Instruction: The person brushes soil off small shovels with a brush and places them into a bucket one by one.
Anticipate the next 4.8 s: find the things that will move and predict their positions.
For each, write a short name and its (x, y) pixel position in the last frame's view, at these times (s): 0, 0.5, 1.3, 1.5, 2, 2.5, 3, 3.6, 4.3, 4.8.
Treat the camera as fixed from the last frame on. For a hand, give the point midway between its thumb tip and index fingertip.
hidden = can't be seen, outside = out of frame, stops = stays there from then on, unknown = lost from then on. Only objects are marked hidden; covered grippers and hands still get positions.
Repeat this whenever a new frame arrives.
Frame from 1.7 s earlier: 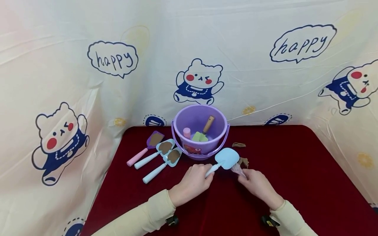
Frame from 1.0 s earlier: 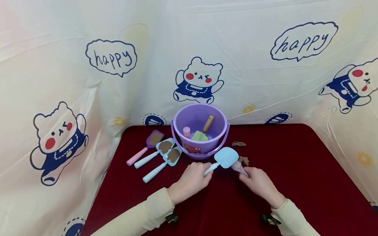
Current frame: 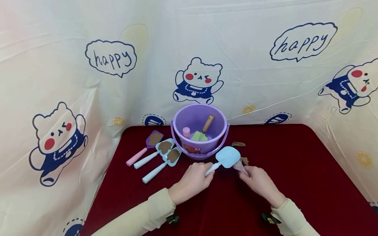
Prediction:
light blue rounded shovel: (222, 161) (223, 160) (219, 149) (213, 139) (208, 127) (203, 135) (197, 135) (190, 135) stops
left hand: (206, 174) (206, 173) (201, 160) (197, 150) (194, 136) (194, 134) (192, 135) (183, 142) (159, 159) (154, 170)

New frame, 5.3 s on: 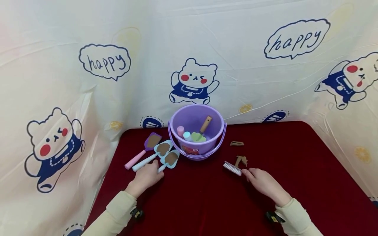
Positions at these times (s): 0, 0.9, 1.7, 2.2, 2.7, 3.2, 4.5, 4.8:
pink cleaning brush: (236, 170) (234, 167) (230, 167) (224, 170) (229, 165) (226, 167) (222, 166) (225, 165)
light blue pointed shovel: (166, 163) (179, 176) (202, 173) (210, 169) (209, 168) (207, 168) (205, 166) (208, 167)
left hand: (152, 172) (163, 185) (190, 181) (198, 177) (198, 176) (198, 177) (199, 174) (200, 176)
right hand: (240, 177) (238, 176) (233, 178) (227, 180) (231, 178) (229, 178) stops

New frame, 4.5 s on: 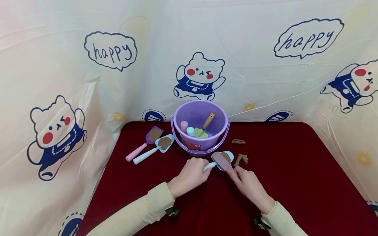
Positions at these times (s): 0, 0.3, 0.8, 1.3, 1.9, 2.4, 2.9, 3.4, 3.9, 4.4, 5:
pink cleaning brush: (224, 163) (228, 163) (225, 162) (227, 162) (230, 161) (230, 159) (225, 162) (231, 158) (232, 157) (227, 159) (228, 159)
right hand: (227, 175) (228, 175) (226, 174) (229, 174) (231, 174) stops

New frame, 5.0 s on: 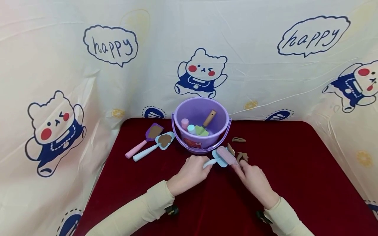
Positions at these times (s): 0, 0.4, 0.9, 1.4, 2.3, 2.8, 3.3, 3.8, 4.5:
pink cleaning brush: (229, 158) (232, 155) (233, 155) (237, 154) (243, 150) (235, 169) stops
right hand: (232, 170) (234, 168) (234, 168) (236, 167) (245, 164) (234, 177) (238, 174) stops

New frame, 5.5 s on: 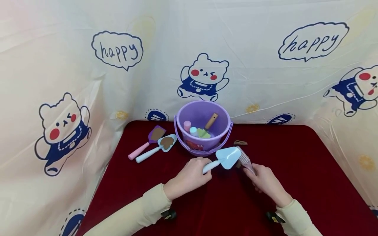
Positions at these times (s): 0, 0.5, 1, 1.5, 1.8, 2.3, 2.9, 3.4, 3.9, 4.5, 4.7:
pink cleaning brush: (246, 161) (245, 162) (243, 165) (245, 164) (245, 164) (241, 167) (238, 170) (238, 171) (238, 172) stops
light blue pointed shovel: (223, 160) (216, 141) (208, 128) (204, 133) (198, 131) (187, 128) stops
light blue pointed shovel: (161, 147) (161, 147) (161, 147) (161, 147) (161, 147) (161, 147) (161, 147) (164, 146) (165, 147) (169, 153) (173, 158)
left hand: (205, 170) (196, 151) (196, 133) (200, 133) (196, 133) (184, 133) (150, 147) (147, 154) (149, 156) (153, 160) (155, 164)
right hand: (241, 173) (244, 175) (242, 177) (244, 177) (245, 176) (244, 176) (243, 179) stops

